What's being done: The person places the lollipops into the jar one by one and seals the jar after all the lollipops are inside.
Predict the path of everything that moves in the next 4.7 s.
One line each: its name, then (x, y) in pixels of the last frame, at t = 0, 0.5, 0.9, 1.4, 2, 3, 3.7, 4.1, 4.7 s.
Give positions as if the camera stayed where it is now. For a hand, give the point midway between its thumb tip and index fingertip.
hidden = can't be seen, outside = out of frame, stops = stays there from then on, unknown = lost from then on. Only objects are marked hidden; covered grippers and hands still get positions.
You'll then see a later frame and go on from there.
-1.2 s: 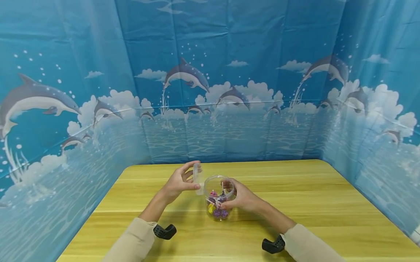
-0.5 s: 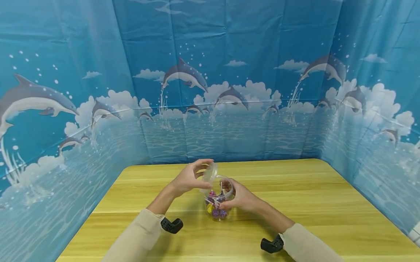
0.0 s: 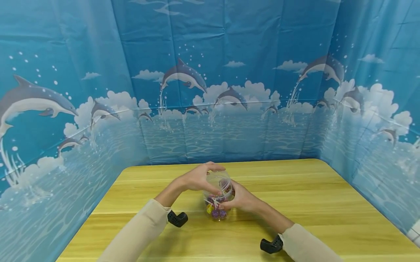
left hand: (231, 180) (234, 186) (234, 186) (234, 184) (232, 185) (223, 181) stops

